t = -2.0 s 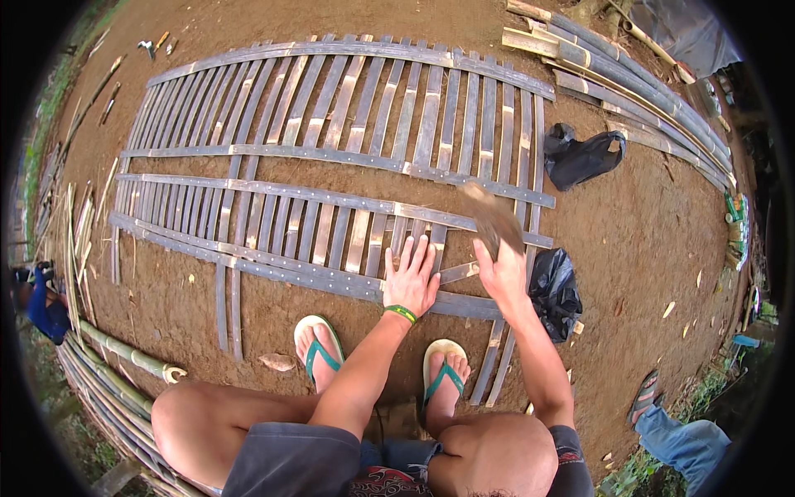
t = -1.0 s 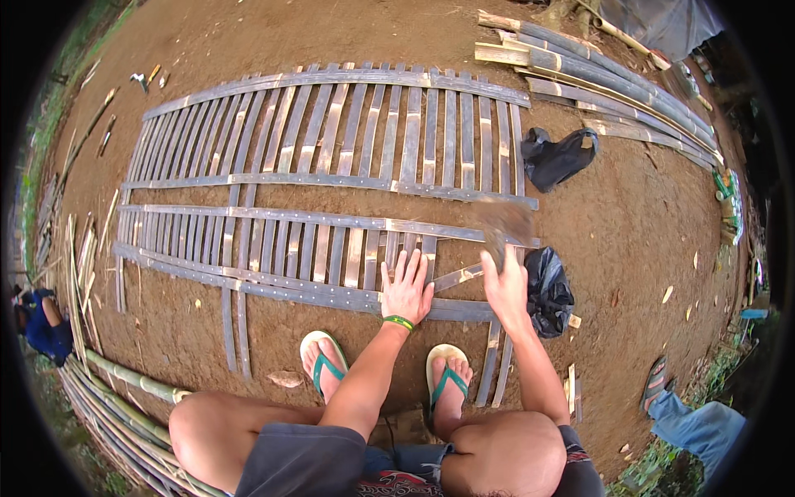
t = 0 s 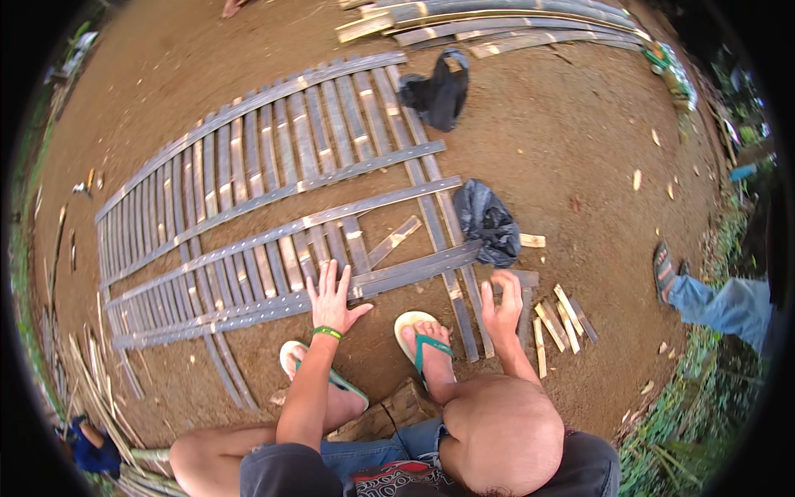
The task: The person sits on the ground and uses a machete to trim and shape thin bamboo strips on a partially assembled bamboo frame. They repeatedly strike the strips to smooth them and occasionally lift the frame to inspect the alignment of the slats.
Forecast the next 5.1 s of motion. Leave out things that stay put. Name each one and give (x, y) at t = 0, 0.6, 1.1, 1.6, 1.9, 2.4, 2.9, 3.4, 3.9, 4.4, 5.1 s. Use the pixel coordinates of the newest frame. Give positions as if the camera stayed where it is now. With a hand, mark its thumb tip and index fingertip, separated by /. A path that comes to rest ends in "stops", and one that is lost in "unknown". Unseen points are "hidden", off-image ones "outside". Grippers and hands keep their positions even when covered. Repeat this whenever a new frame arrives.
hatchet with wooden handle: (524, 293) (524, 293) (524, 293) (524, 293) (524, 293) (524, 293) (524, 293) (524, 293) (532, 288) (394, 290) (392, 275)
left hand: (371, 307)/(345, 265) (371, 304)/(350, 263) (370, 302)/(350, 263) (370, 301)/(346, 261) (369, 296)/(351, 274) (374, 282)/(371, 275) stops
right hand: (488, 285)/(493, 279) (492, 222)/(492, 224) (498, 232)/(500, 232) (427, 269)/(428, 266) (380, 278)/(381, 274) (377, 278)/(384, 275) (372, 277)/(375, 275) (458, 271)/(461, 265) (529, 305)/(545, 288) (409, 302)/(410, 279) (400, 290)/(404, 277)

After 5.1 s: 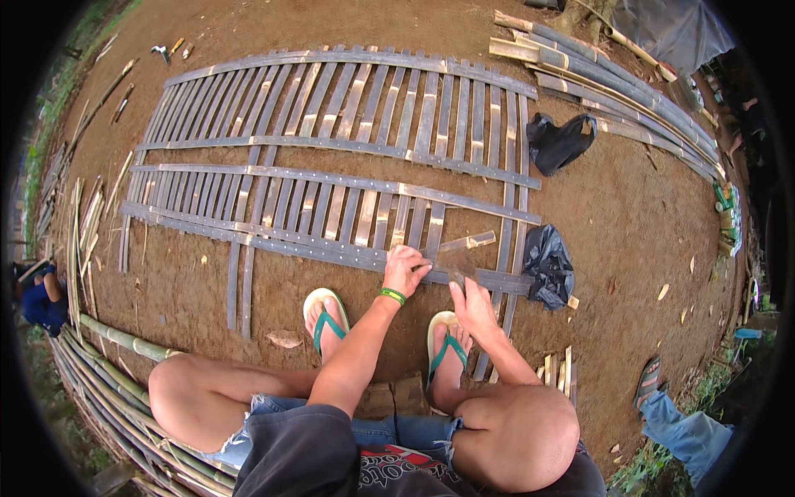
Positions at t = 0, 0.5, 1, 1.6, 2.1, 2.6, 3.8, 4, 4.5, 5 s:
hatchet with wooden handle: (458, 270) (460, 270) (461, 275) (467, 271) (448, 269) (448, 275) (460, 271) (471, 275) (443, 269) (438, 271)
left hand: (429, 269)/(426, 264) (412, 271)/(405, 241) (411, 272)/(405, 242) unknown

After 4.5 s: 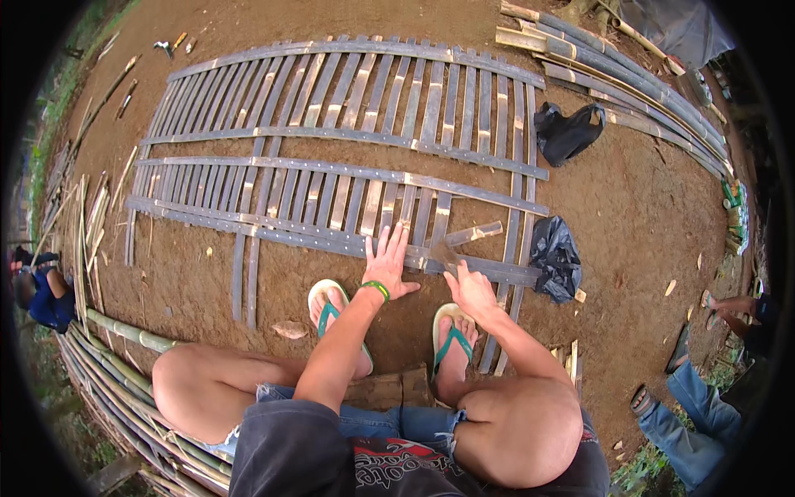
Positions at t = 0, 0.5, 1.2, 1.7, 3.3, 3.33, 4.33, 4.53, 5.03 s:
hatchet with wooden handle: (448, 261) (444, 262) (538, 346) stops
left hand: (417, 289)/(403, 230) (418, 285)/(403, 225) (421, 278)/(397, 229) (420, 278)/(398, 230) (428, 270)/(427, 263) stops
right hand: (446, 276)/(458, 266) (449, 273)/(460, 265) (547, 324)/(555, 311) (556, 269)/(557, 261) (434, 272)/(435, 266) (433, 271)/(435, 266) (506, 313)/(508, 306) (525, 347)/(537, 339) (526, 355)/(542, 348)

